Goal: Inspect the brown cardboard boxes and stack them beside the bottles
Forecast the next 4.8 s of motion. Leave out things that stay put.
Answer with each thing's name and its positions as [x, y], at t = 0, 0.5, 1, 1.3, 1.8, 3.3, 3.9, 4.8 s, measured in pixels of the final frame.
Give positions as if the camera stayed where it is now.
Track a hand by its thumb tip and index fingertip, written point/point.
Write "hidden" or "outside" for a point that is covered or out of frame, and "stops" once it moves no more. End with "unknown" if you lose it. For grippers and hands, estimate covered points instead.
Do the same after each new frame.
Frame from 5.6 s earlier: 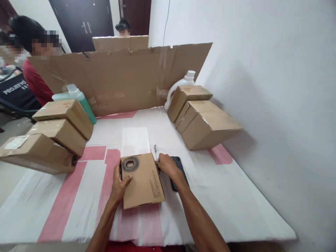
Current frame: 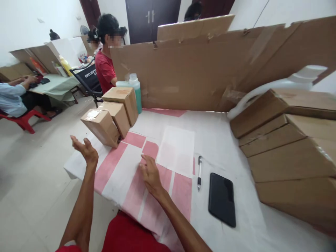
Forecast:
long cardboard box with white label: [101, 128] [133, 138] [174, 152] [185, 160] [187, 174] [183, 221] [184, 211] [182, 223]
black and white pen: [200, 172] [200, 172] [200, 172] [200, 172] [200, 172] [200, 172] [200, 167] [215, 179]
left hand: [85, 138]/[71, 136] [137, 178]/[129, 160] [186, 200]/[188, 166] [175, 164]/[183, 142] [168, 140]/[166, 125] [176, 168]/[179, 167] [184, 171]/[181, 171] [185, 191]/[180, 164]
right hand: [142, 164]/[140, 156] [144, 140]/[138, 139] [181, 157]/[169, 158] [208, 163]/[180, 155] [199, 177]/[192, 176] [188, 167]/[186, 165] [198, 175]/[199, 176] [196, 173]/[192, 175]

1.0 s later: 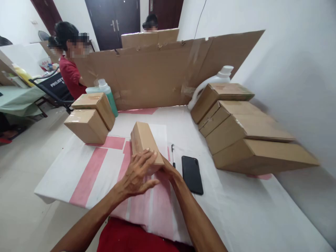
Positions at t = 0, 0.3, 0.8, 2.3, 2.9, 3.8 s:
long cardboard box with white label: [145, 145] [153, 149] [153, 159] [159, 201] [159, 193] [158, 203]
left hand: [160, 182]/[158, 154] [143, 154]/[148, 134] [136, 135]/[135, 122] [152, 160]/[155, 158] [158, 160]/[156, 161] [161, 177]/[155, 155]
right hand: [154, 148]/[146, 152] [173, 148]/[154, 147] [162, 159]/[160, 161] [161, 155]/[160, 155] [173, 161]/[174, 162] [165, 159]/[163, 161]

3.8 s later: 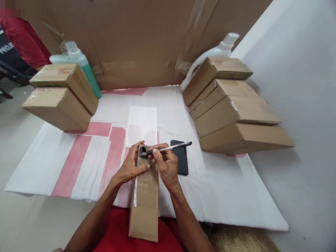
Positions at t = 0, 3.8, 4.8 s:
black smartphone: [180, 157] [174, 153] [178, 151]
left hand: [149, 166]/[143, 142] [147, 164]/[140, 143] [133, 184]/[135, 165]
right hand: [154, 148]/[151, 150] [185, 145]/[163, 144] [153, 204]/[148, 175]

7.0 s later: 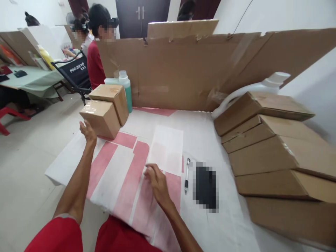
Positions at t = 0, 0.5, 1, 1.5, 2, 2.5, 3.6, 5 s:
plain taped cardboard box: [101, 119] [128, 134] [150, 150] [155, 144] [153, 175] [152, 207] [156, 219] [160, 218]
black and white pen: [187, 175] [187, 175] [187, 175] [187, 175] [187, 175] [187, 175] [190, 168] [226, 189]
left hand: [85, 120]/[83, 119] [135, 168]/[125, 151] [169, 191]/[171, 162] [161, 153]/[158, 133] [163, 153]/[155, 159] [152, 171]/[143, 171] [176, 178]/[173, 178] [177, 194]/[176, 170]
right hand: [149, 167]/[144, 167] [142, 134]/[137, 134] [184, 157]/[164, 161] [189, 168]/[184, 151] [196, 162]/[185, 154] [187, 175]/[171, 180] [189, 180]/[190, 180] [199, 182]/[195, 185]

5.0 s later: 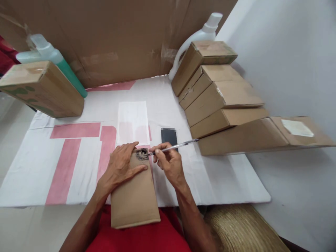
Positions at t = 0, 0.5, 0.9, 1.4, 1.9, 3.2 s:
black smartphone: [169, 137] [169, 137] [169, 142] [170, 145] [156, 161] [175, 142]
black and white pen: [172, 147] [157, 142] [156, 147] stops
left hand: [144, 165]/[139, 144] [140, 183]/[146, 155] [159, 201]/[197, 187] [138, 153]/[133, 145] [136, 153]/[134, 150] [138, 153]/[135, 147]
right hand: [156, 148]/[155, 151] [154, 154]/[156, 152] [166, 148]/[174, 146] [166, 146]/[167, 145] [170, 150]/[142, 158] [184, 138]/[166, 141]

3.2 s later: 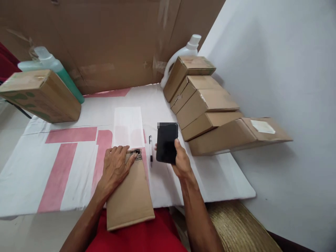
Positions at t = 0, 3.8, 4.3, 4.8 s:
plain taped cardboard box: [129, 190] [219, 160] stops
cardboard box with green coconut print: [42, 96] hidden [72, 124] [98, 140]
black smartphone: [167, 143] [157, 144] stops
right hand: [175, 138]/[160, 142] [84, 127]/[86, 120] [96, 113]/[95, 119] [128, 137]/[123, 142]

